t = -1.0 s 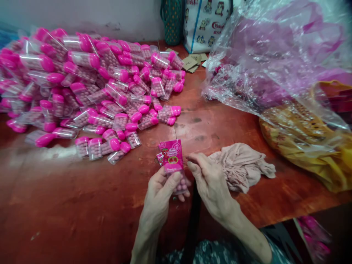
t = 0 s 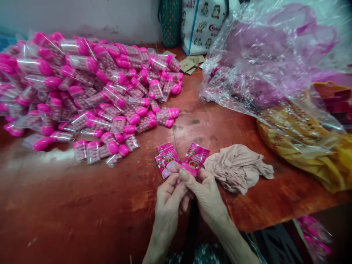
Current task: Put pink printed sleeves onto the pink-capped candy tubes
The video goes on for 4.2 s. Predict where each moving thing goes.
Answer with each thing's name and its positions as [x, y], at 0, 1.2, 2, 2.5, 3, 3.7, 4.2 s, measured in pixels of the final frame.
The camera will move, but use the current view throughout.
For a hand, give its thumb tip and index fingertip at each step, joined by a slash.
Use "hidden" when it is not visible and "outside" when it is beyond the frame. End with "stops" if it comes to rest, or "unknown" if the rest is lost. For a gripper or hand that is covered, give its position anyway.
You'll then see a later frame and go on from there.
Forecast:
pink-capped candy tube: [187, 175] [185, 175] [184, 176] [184, 179] [182, 178] [180, 178] [177, 184]
pink printed sleeve: [196, 157] [186, 150] [184, 150] [182, 153] [177, 155] [170, 156] [171, 166]
left hand: [186, 181]/[190, 188] [175, 176]/[177, 176] [175, 170]/[179, 173] [175, 174]/[179, 175] [175, 176]/[178, 179] [182, 164]/[188, 164] [181, 175]/[188, 169]
right hand: [182, 173]/[175, 172] [188, 173]/[180, 170] [187, 174]/[179, 180] [189, 175]/[181, 182] [188, 174]/[181, 178] [179, 186]/[174, 182] [180, 192]/[179, 178]

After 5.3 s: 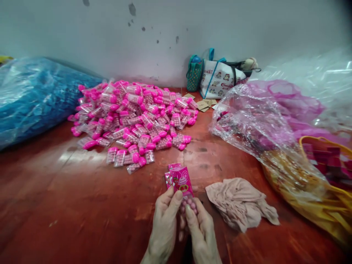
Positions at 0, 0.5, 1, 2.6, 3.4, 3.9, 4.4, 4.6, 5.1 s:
pink-capped candy tube: [188, 201] [182, 202] [178, 204] [177, 199] [179, 188] [178, 170] [181, 168] [181, 167] [186, 168]
pink printed sleeve: [182, 182] [175, 183] [174, 187] [171, 180] [175, 171] [177, 156] [180, 156] [178, 157] [186, 156]
left hand: [182, 191]/[184, 199] [176, 191]/[186, 189] [181, 195]/[189, 189] [172, 181]/[183, 176] [174, 172]/[188, 173] [181, 162]/[189, 164] [181, 158]/[191, 160] [181, 160]/[191, 162] [187, 164]/[194, 169]
right hand: [188, 209]/[180, 206] [184, 214]/[181, 199] [179, 212]/[175, 198] [175, 206]/[167, 207] [178, 192]/[172, 202] [180, 174]/[177, 186] [183, 169]/[177, 183] [183, 170]/[178, 181] [187, 169]/[179, 174]

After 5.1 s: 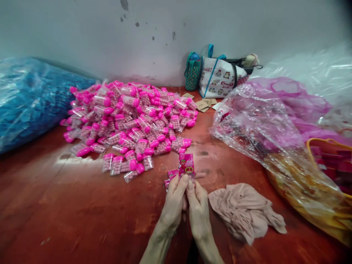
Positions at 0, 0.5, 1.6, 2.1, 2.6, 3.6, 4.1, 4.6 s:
pink-capped candy tube: [188, 178] [192, 184] [198, 189] [199, 184] [198, 188] [187, 193] stops
pink printed sleeve: [187, 165] [195, 169] [209, 179] [208, 174] [202, 178] [185, 186] [189, 190] [189, 188]
left hand: [188, 175]/[195, 178] [197, 187]/[199, 193] [199, 191]/[203, 187] [201, 192]/[202, 194] [196, 189]/[196, 187] [186, 182]/[182, 178] [189, 195]/[188, 187] [190, 193]/[188, 186]
right hand: [188, 180]/[180, 185] [197, 169]/[194, 170] [191, 177]/[188, 172] [201, 175]/[191, 171] [194, 180]/[187, 178] [188, 200]/[179, 201] [189, 207]/[181, 207] [188, 206]/[181, 205]

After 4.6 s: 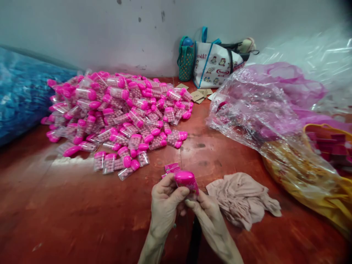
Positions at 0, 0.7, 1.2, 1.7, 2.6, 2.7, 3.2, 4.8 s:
pink-capped candy tube: [188, 186] [152, 189] hidden hidden hidden hidden hidden hidden
pink printed sleeve: [186, 182] [150, 185] hidden hidden hidden hidden hidden hidden
pink printed sleeve: hidden [175, 179] [175, 179] [175, 179] [175, 179] [173, 178] [171, 175] [159, 172]
left hand: [188, 187]/[186, 179] [148, 181]/[149, 178] unknown
right hand: [186, 200]/[179, 199] [170, 212]/[164, 231] [222, 203]/[220, 192] [229, 208]/[230, 195] [209, 183]/[211, 183] [188, 181]/[193, 181] [183, 187]/[180, 178] [171, 164]/[169, 169]

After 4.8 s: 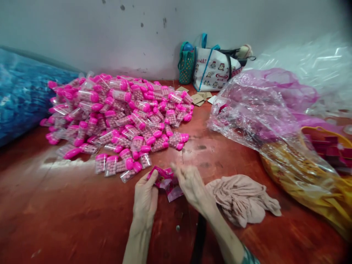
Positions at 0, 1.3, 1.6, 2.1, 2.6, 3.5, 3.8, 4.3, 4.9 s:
pink printed sleeve: [162, 174] [153, 172] [155, 176] [159, 182] [146, 181] [143, 179] [146, 180] [151, 175] [150, 175]
pink-capped candy tube: hidden hidden hidden hidden hidden [164, 175] [172, 178] [174, 172] [172, 179]
left hand: [162, 171]/[161, 170] [158, 172]/[154, 172] [157, 177]/[142, 168] [155, 178]/[155, 183] [138, 172]/[137, 174] [130, 174]/[132, 173] [137, 178]/[139, 172] [147, 176]/[142, 175] [156, 174]/[145, 166]
right hand: [176, 165]/[172, 170] [163, 177]/[160, 183] [167, 180]/[161, 188] [164, 181]/[161, 187] [174, 164]/[174, 164] [173, 163]/[172, 169] [172, 168]/[174, 173] [174, 168]/[178, 168] [170, 175]/[173, 176]

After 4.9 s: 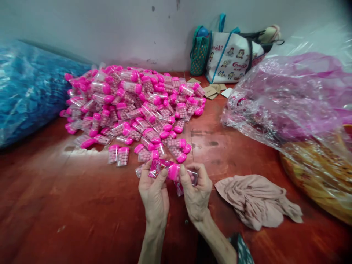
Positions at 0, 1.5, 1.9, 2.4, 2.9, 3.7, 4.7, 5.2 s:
pink printed sleeve: [159, 169] [171, 158] [173, 159] [161, 161] [155, 176] [164, 169] [159, 206] [160, 220]
pink-capped candy tube: [183, 175] [185, 177] [188, 177] [178, 183] [175, 201] [178, 191] [169, 207] [169, 221]
left hand: [167, 168]/[156, 160] [179, 171]/[180, 167] [183, 171]/[185, 168] [167, 165]/[177, 163] [166, 178]/[178, 178] [169, 181]/[176, 173] [176, 174]/[185, 170] [179, 181]/[187, 170]
right hand: [181, 170]/[184, 172] [186, 178]/[183, 178] [188, 178]/[186, 179] [174, 188]/[173, 192] [168, 207]/[167, 207] [170, 194]/[166, 189] [163, 217]/[167, 226] [159, 234]/[160, 239]

